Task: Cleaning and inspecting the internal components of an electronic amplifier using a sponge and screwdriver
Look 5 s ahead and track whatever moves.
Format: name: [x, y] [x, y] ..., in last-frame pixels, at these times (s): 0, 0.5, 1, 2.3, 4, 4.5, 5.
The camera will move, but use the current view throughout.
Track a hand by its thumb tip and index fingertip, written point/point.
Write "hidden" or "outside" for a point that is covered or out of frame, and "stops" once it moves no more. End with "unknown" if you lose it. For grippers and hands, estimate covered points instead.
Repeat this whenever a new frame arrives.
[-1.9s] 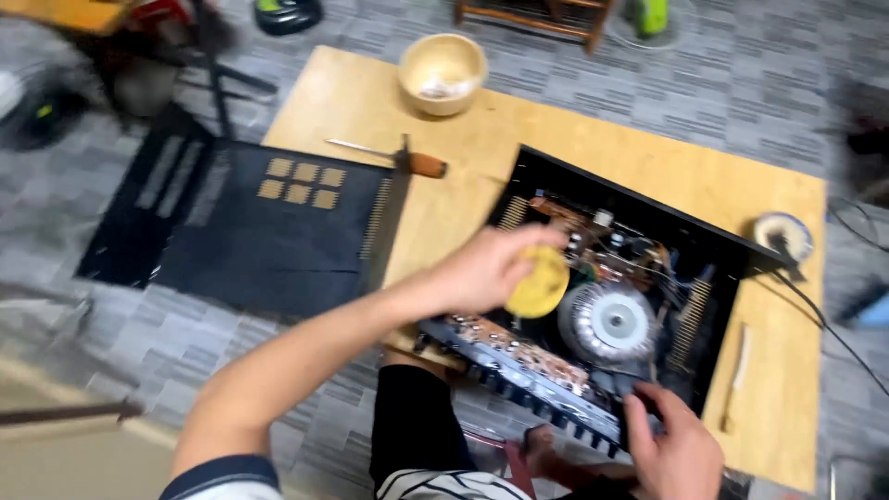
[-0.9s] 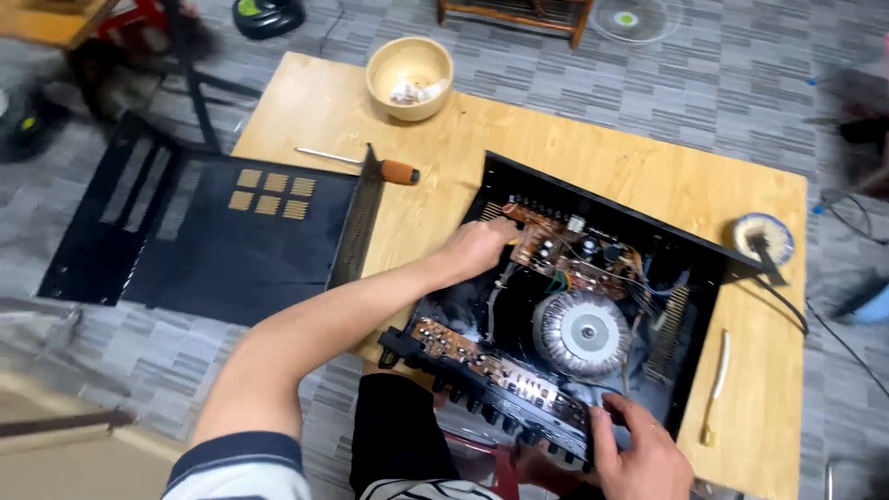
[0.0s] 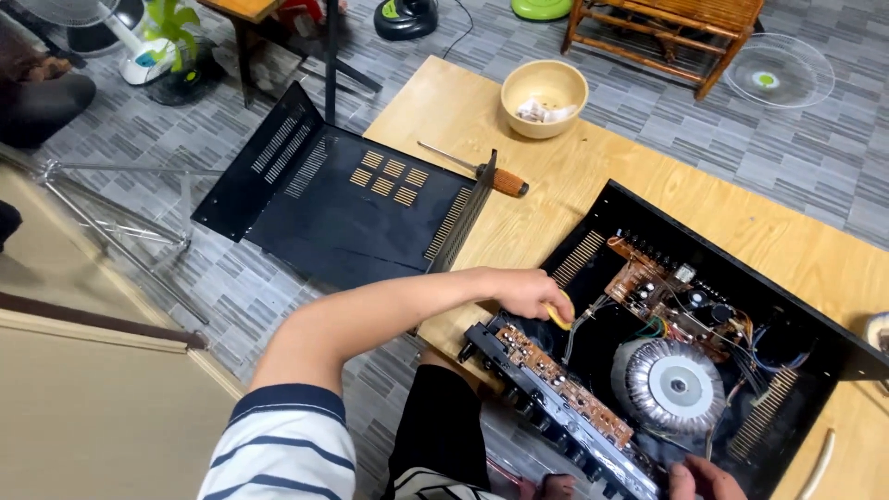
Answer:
round yellow sponge: [558, 312] [583, 236] hidden hidden [588, 283] [596, 341] [607, 364]
left hand: [546, 315]/[569, 322] [587, 235]/[600, 239] [582, 242]/[586, 241] [541, 318]/[544, 309] [587, 270]/[584, 275] [584, 330]/[593, 324] [590, 356]/[597, 342]
right hand: [677, 465]/[687, 456] [676, 470]/[687, 459] [678, 464]/[691, 455] [686, 465]/[700, 469] [681, 471]/[696, 468] [689, 460]/[698, 460] [684, 472]/[698, 460]

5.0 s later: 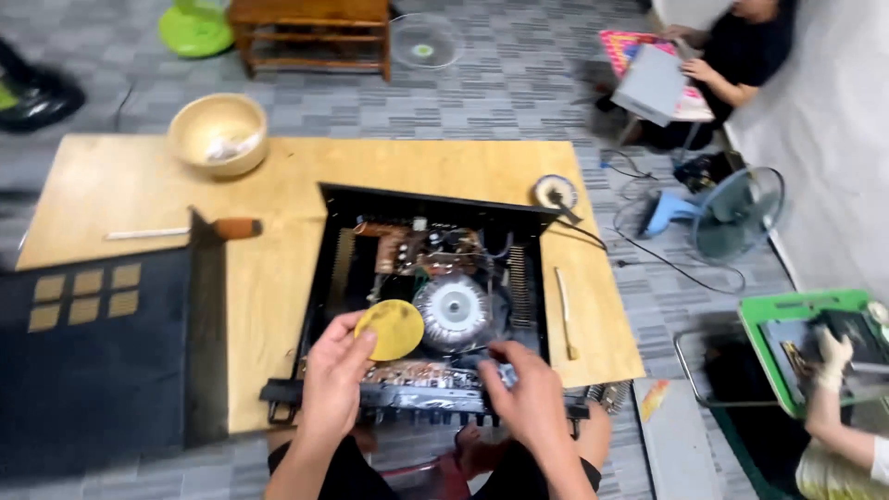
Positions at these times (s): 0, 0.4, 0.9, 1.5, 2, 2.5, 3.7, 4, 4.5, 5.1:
round yellow sponge: [390, 329] [375, 274] [373, 282] [358, 306] [341, 233] [348, 219] [357, 278] [353, 321] [374, 296] [427, 333]
left hand: [373, 333]/[375, 318] [363, 266]/[371, 252] [364, 272]/[381, 264] [353, 320]/[368, 325] [335, 243]/[352, 232] [329, 232]/[348, 233] [366, 302]/[374, 301] [347, 336]/[339, 347] [353, 280]/[368, 273] [401, 332]/[410, 309]
right hand: [483, 364]/[488, 348] [480, 366]/[486, 352] [482, 365]/[487, 352] [481, 363]/[487, 352] [480, 361]/[487, 351] [479, 360]/[487, 347] [478, 362]/[486, 357] [478, 365]/[486, 358] [480, 364]/[486, 358] [456, 370]/[467, 330]

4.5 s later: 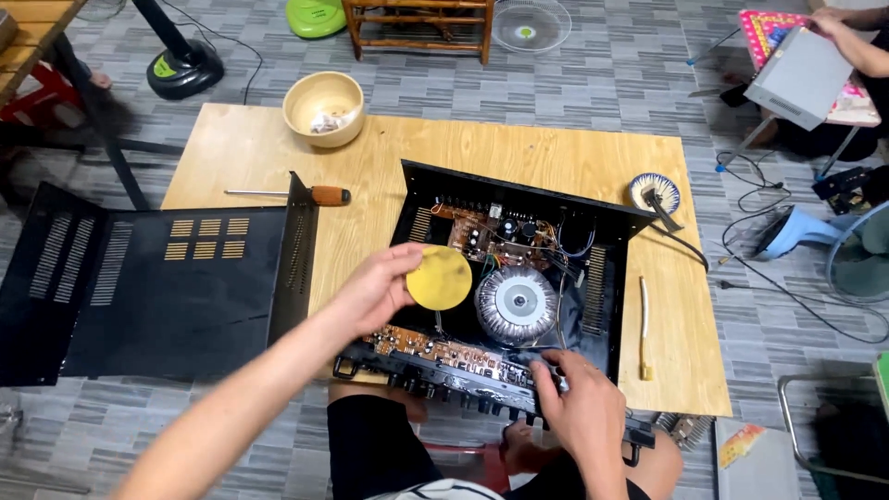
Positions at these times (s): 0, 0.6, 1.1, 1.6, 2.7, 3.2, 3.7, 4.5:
round yellow sponge: [439, 278] [486, 323] [507, 342] [527, 352] [546, 327] [591, 325] [586, 278] [581, 229]
left hand: [421, 259]/[437, 255] [460, 318]/[473, 296] [482, 346]/[495, 324] [495, 352]/[515, 343] [526, 334]/[528, 298] [503, 346]/[490, 295] [512, 348]/[511, 317] [513, 348]/[512, 320]
right hand: [537, 365]/[544, 359] [511, 366]/[527, 327] [504, 355]/[526, 339] [515, 368]/[518, 336] [543, 348]/[557, 314] [596, 324]/[601, 317] [580, 219]/[577, 206] [588, 234]/[599, 244]

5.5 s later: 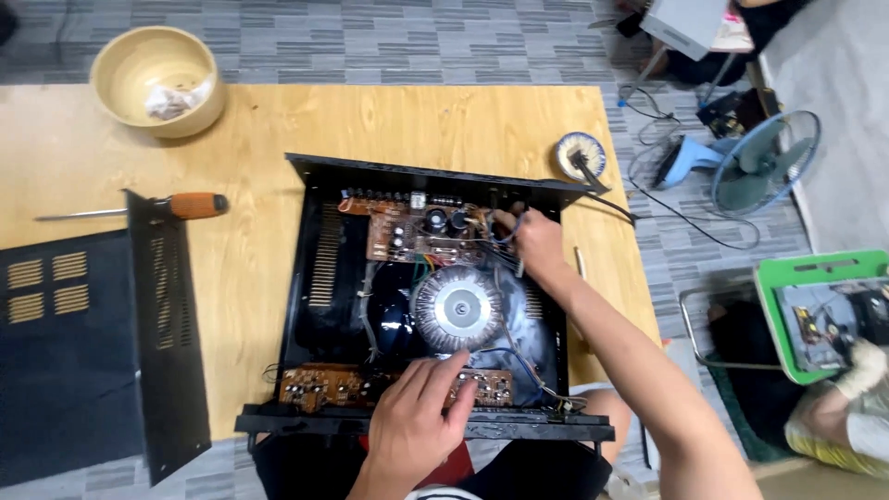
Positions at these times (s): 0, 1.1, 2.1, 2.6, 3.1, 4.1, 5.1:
left hand: [471, 381]/[465, 356] [471, 394]/[466, 367] [483, 384]/[474, 355] [481, 380]/[471, 354] [484, 376]/[473, 352] [496, 391]/[486, 365] [307, 454]/[311, 440]
right hand: [504, 229]/[495, 210] [511, 346]/[504, 340] [546, 226]/[544, 229] [546, 226]/[544, 227] [549, 257]/[544, 261] [607, 366]/[589, 357] [616, 386]/[609, 376]

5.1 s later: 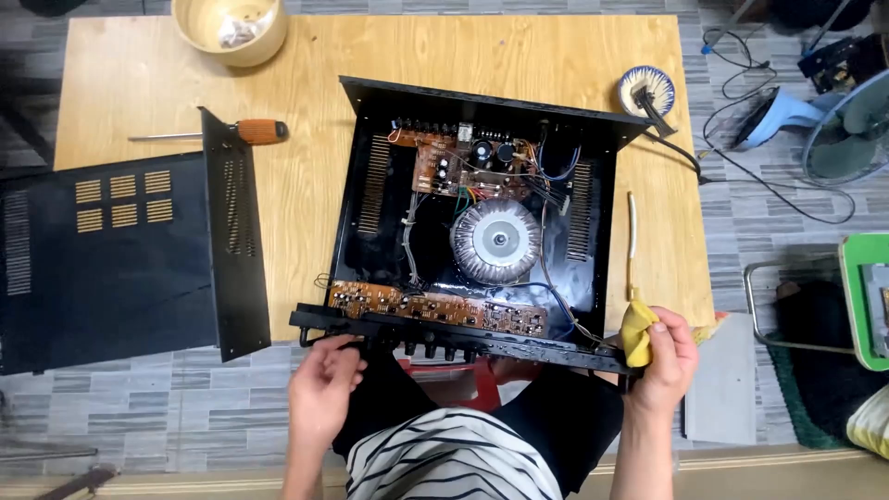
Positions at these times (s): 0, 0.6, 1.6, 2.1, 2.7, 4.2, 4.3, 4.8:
round yellow sponge: [636, 331] [553, 374] [352, 375] [466, 322] [523, 271] [484, 242] [483, 243] [476, 252]
open black amplifier chassis: [476, 229] [468, 223] [467, 197] stops
left hand: [352, 352]/[355, 342] [307, 269]/[309, 279] [336, 89]/[333, 106] [288, 102]/[298, 101] [368, 249]/[344, 221] [373, 257]/[359, 236] stops
right hand: [656, 325]/[650, 316] [574, 370]/[570, 357] [366, 358]/[353, 360] [484, 319]/[473, 309] [487, 304]/[509, 277] [480, 255]/[480, 251] [480, 256]/[482, 241] [467, 274]/[465, 279]

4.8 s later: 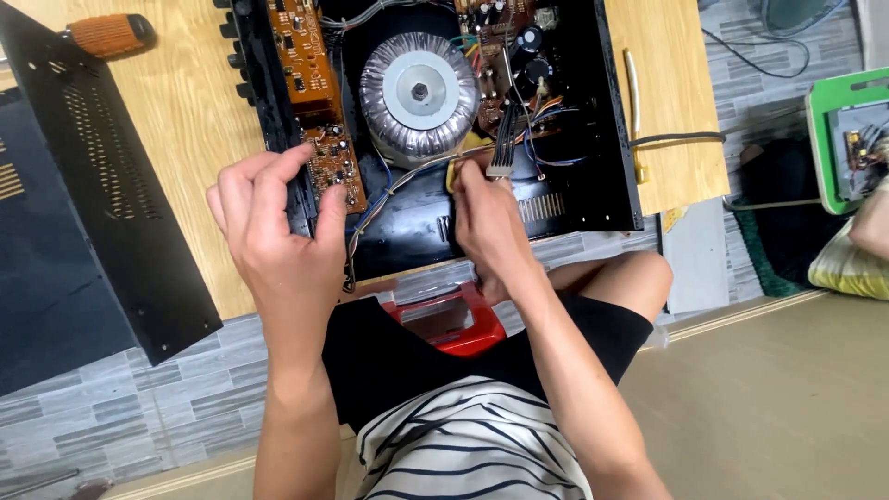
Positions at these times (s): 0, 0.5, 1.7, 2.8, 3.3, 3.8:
round yellow sponge: [465, 157] [500, 179] [456, 166] [460, 160] [480, 137] hidden
left hand: [333, 181]/[308, 151] [333, 182]/[309, 152] [325, 181]/[308, 153] [331, 182]/[319, 154] [463, 147]/[440, 15] [473, 150]/[458, 39]
right hand: [458, 187]/[458, 195] [525, 189]/[524, 186] [433, 215]/[465, 142] [458, 193]/[457, 155] [452, 205]/[459, 159] [450, 196]/[491, 125]

